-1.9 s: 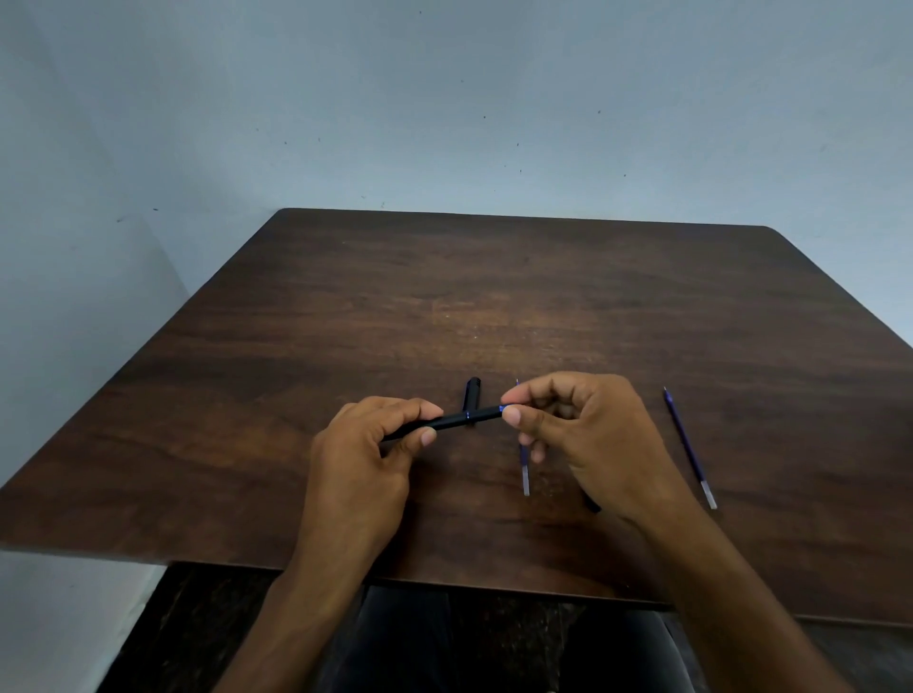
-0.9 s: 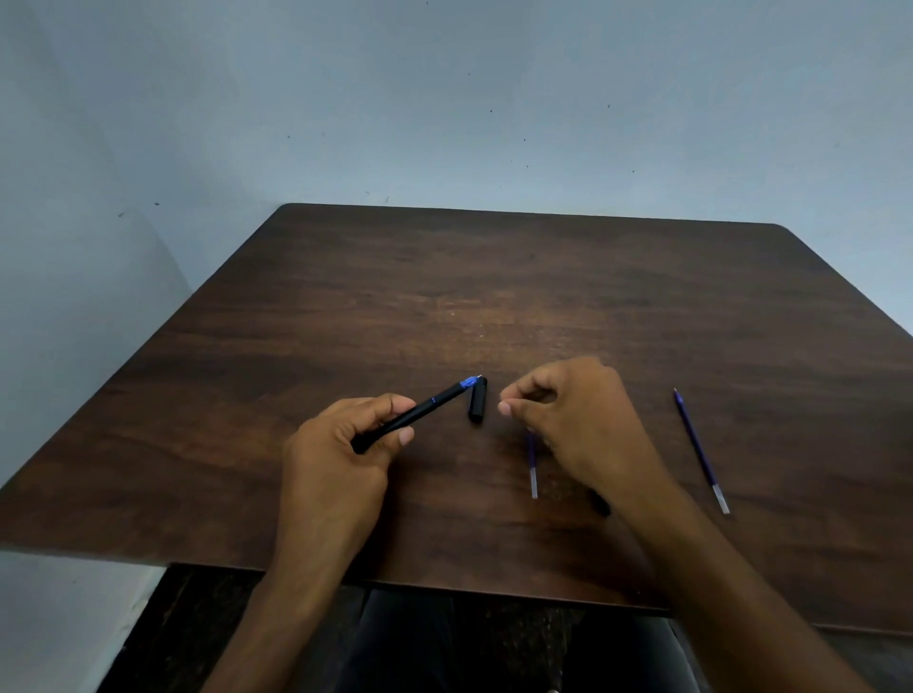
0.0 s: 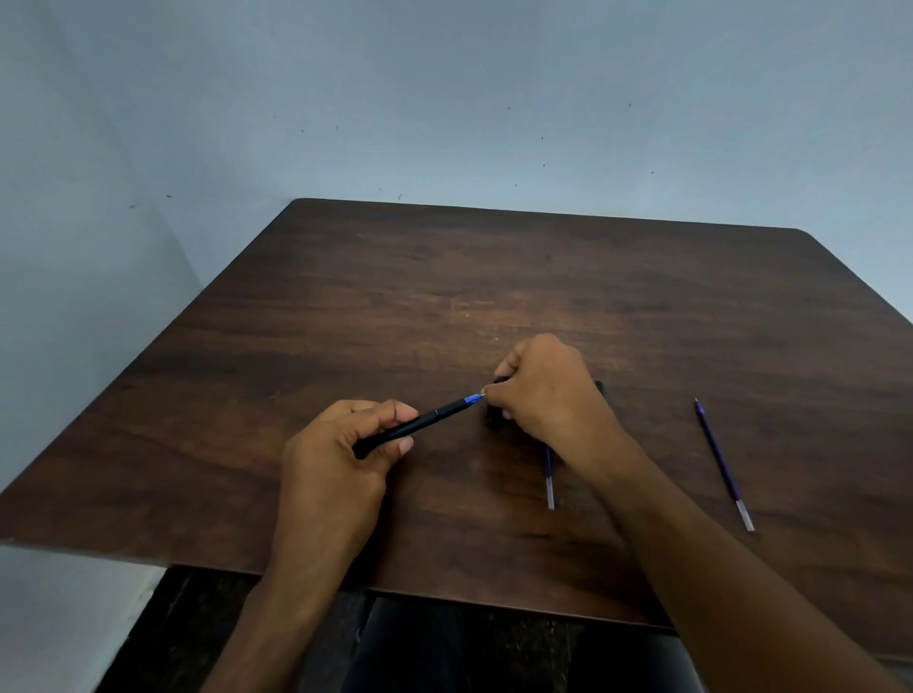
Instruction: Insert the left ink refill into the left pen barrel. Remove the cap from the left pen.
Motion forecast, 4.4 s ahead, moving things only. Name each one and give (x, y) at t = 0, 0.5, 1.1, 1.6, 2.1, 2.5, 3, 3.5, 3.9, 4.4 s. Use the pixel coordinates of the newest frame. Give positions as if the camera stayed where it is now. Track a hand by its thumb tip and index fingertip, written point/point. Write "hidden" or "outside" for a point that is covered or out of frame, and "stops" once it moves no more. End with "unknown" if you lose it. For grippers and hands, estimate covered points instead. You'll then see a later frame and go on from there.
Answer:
black pen: (419, 423) (439, 421) (448, 422) (463, 422) (467, 425) (480, 426) (477, 426) (473, 427) (436, 432) (425, 434)
black pen cap: (498, 393) (529, 384) (535, 385) (523, 395) (513, 398) (523, 399) (516, 391) (489, 386) (450, 390) (432, 398)
left hand: (407, 442)/(416, 409) (422, 438)/(434, 405) (429, 439)/(440, 404) (438, 438)/(450, 404) (444, 439)/(457, 406) (461, 434)/(468, 400) (468, 433)/(467, 404) (479, 437)/(461, 429) (457, 420)/(439, 435) (444, 417)/(431, 461)
right hand: (486, 390)/(493, 388) (532, 368)/(538, 368) (545, 369)/(549, 369) (536, 378)/(548, 384) (539, 384)/(540, 387) (550, 378)/(547, 395) (543, 365)/(543, 373) (504, 366)/(506, 369) (503, 381)/(501, 382) (506, 389)/(505, 391)

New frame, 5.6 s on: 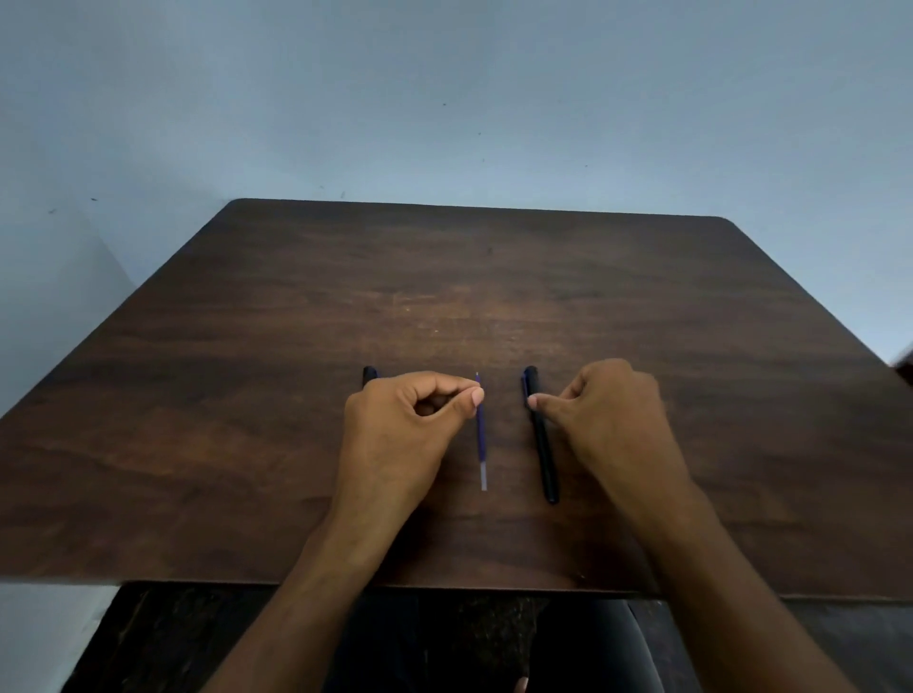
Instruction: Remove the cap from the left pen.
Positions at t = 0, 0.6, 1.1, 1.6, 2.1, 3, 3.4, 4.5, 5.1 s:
black pen barrel: (545, 454) (560, 439) (556, 406) (558, 401) (538, 401) (602, 398) (600, 400) (563, 396) (568, 400)
black pen cap: (531, 386) (526, 370) (494, 354) (486, 357) (463, 337) (527, 382) (522, 391) hidden hidden
black and blue pen tip section: hidden hidden hidden hidden (498, 370) (566, 356) (562, 358) (525, 350) (505, 347)
left hand: (478, 391)/(476, 382) (514, 364)/(504, 366) (497, 344)/(510, 362) (485, 340)/(502, 359) (471, 324)/(482, 345) (553, 376)/(524, 364) (550, 380)/(522, 373) (522, 352)/(543, 346) (527, 335)/(528, 349)
right hand: (525, 393)/(557, 418) (528, 401)/(544, 424) (520, 378)/(530, 424) (518, 376)/(531, 423) (524, 382)/(536, 442) (599, 374)/(577, 410) (592, 377)/(571, 408) (556, 375)/(537, 413) (538, 382)/(521, 400)

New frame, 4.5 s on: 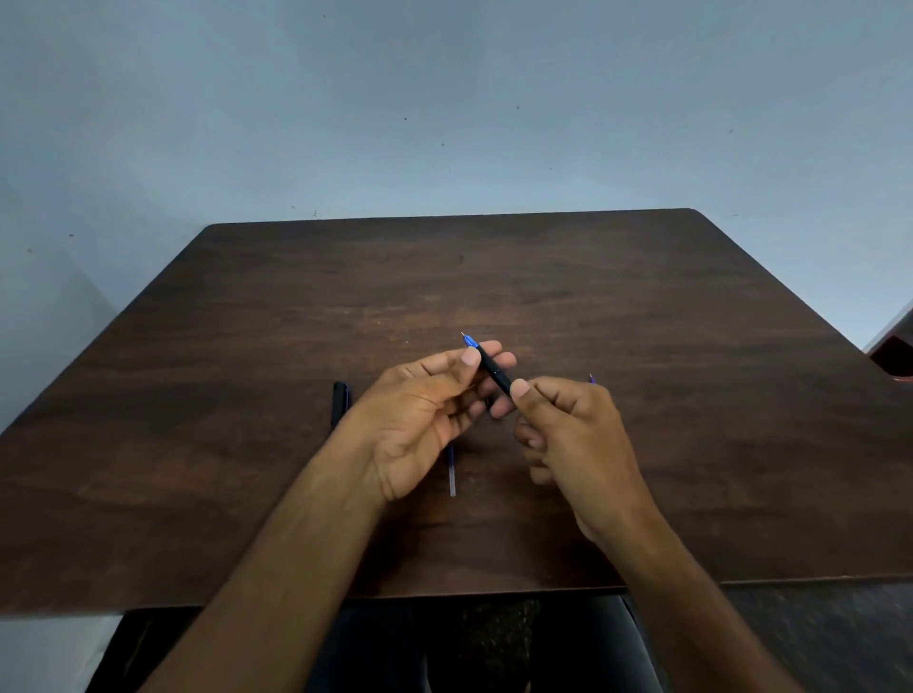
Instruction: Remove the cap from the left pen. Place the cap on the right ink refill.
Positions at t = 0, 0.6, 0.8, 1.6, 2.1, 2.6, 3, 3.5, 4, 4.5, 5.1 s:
black pen barrel: (521, 400) (522, 404) (523, 401) (521, 402) (526, 402) (521, 407) (525, 407) (532, 406) (515, 411) (540, 432) (573, 440)
black and blue pen tip section: (482, 357) (459, 357) (458, 357) (453, 356) (459, 355) (447, 357) (458, 357) (451, 351) (453, 344) (480, 359) (480, 392)
blue ink refill: hidden hidden hidden hidden hidden hidden hidden hidden (484, 376) (506, 389) (538, 394)
left hand: (480, 359)/(501, 352) (476, 343)/(484, 356) (463, 362)/(480, 338) (458, 350)/(471, 339) (459, 355)/(481, 337) (471, 342)/(453, 362) (459, 345)/(465, 349) (465, 339)/(471, 348) (462, 335)/(464, 348) (487, 353)/(484, 360) (500, 387)/(473, 367)
right hand: (515, 379)/(496, 418) (495, 387)/(479, 406) (497, 387)/(479, 408) (490, 385)/(472, 404) (495, 385)/(476, 403) (486, 387)/(467, 403) (493, 387)/(476, 405) (499, 386)/(480, 401) (509, 388)/(490, 369) (513, 390)/(508, 387) (547, 394)/(539, 396)

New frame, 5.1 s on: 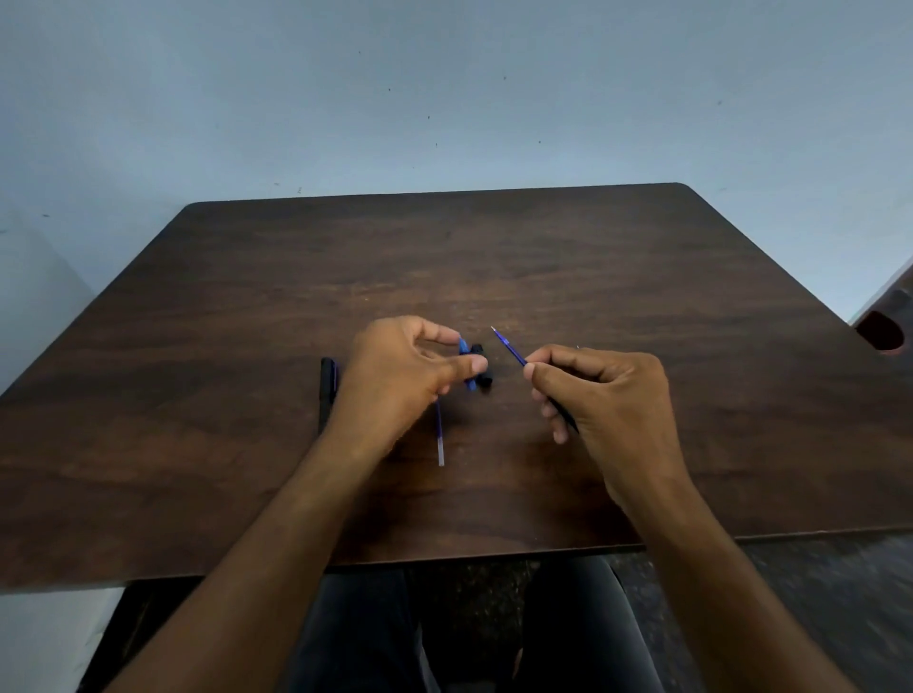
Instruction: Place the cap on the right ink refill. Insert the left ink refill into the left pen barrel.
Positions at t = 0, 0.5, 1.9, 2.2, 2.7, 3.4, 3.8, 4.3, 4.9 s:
black pen barrel: (558, 407) (567, 405) (471, 413) (466, 381) (465, 375) (513, 367) (510, 368) (462, 362) (381, 368)
black and blue pen tip section: (466, 363) (488, 395) (476, 414) stops
blue ink refill: (524, 363) (533, 360) (502, 344) (507, 349) (564, 316) (622, 400) (610, 400) (605, 404) (602, 402)
left hand: (487, 358)/(461, 340) (508, 403)/(482, 388) (484, 370)/(477, 353) (479, 375)/(481, 349) (478, 369)/(490, 348) (539, 367)/(550, 351) (534, 369)/(546, 349) (485, 356)/(494, 339) (402, 364)/(408, 338)
right hand: (532, 363)/(525, 365) (543, 360)/(532, 364) (499, 359)/(496, 357) (501, 359)/(495, 364) (579, 309)/(567, 316) (603, 369)/(605, 386) (592, 363)/(599, 377) (593, 365)/(602, 384) (505, 368)/(512, 380)

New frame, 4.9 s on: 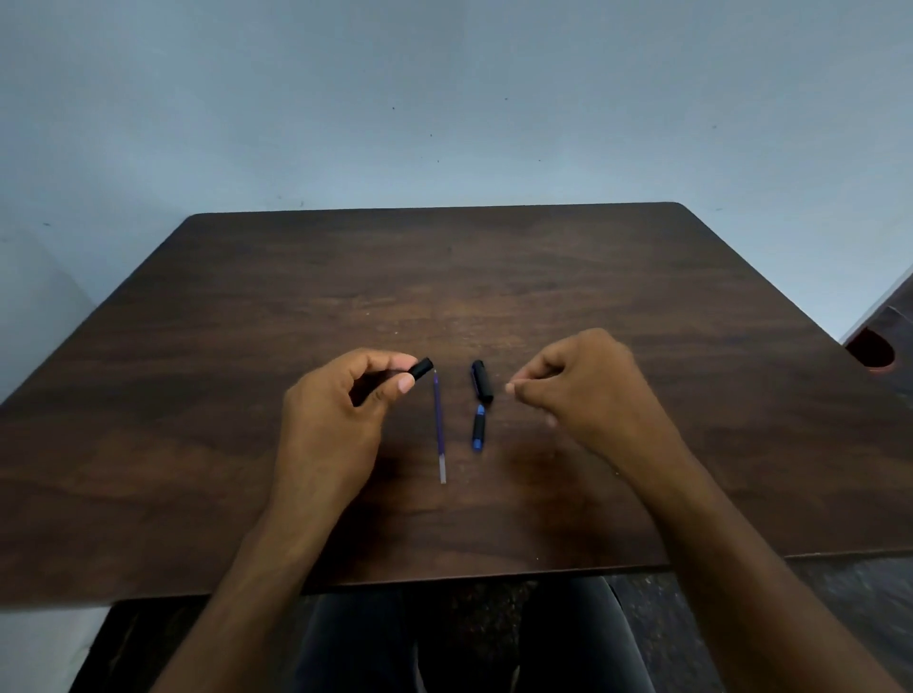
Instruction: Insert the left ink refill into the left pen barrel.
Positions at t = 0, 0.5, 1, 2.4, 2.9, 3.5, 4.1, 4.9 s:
black pen barrel: (385, 384) (363, 410) (355, 411) (371, 417) (372, 409) (371, 403) stops
blue ink refill: (439, 424) (439, 424) (405, 434) (429, 351) (386, 386) (370, 389) stops
left hand: (406, 380)/(412, 354) (384, 406)/(384, 372) (385, 399)/(388, 384) (406, 409)/(410, 396) (405, 402)/(410, 386) (403, 395)/(409, 378) (400, 396)/(408, 376) (390, 402)/(399, 382)
right hand: (507, 385)/(514, 398) (434, 394)/(453, 377) (421, 389)/(436, 381) (486, 330)/(480, 344) (435, 381)/(431, 399) (467, 344)/(458, 362) (450, 357)/(452, 382) (458, 421)/(497, 433)

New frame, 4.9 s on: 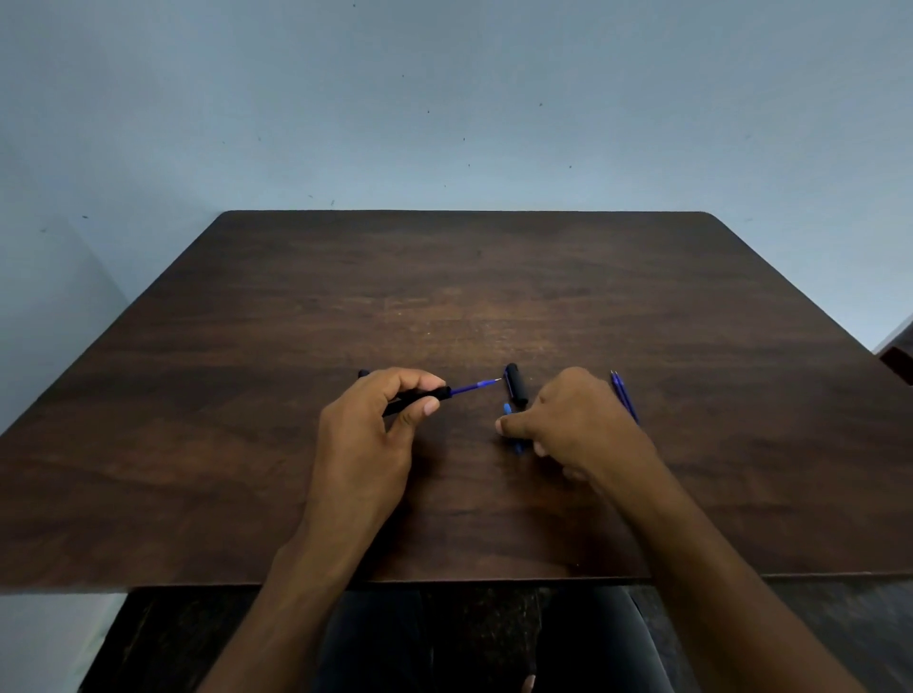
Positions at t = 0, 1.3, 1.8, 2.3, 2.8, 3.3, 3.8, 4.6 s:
black pen barrel: (407, 400) (412, 399) (416, 400) (415, 401) (416, 403) (419, 403) (422, 402) (426, 406)
black and blue pen tip section: (512, 426) (536, 368) (520, 374) (518, 374) (518, 375) (524, 374) (506, 383) (496, 392)
left hand: (430, 403)/(440, 383) (433, 404)/(445, 381) (438, 403)/(448, 380) (437, 403)/(446, 381) (438, 405)/(449, 384) (441, 404)/(453, 384) (443, 403)/(454, 382) (451, 409)/(460, 385)
right hand: (493, 425)/(533, 438) (531, 364)/(517, 373) (521, 373)/(507, 378) (518, 376)/(507, 371) (522, 380)/(508, 367) (523, 377)/(512, 371) (506, 387)/(496, 378) (489, 390)/(486, 402)

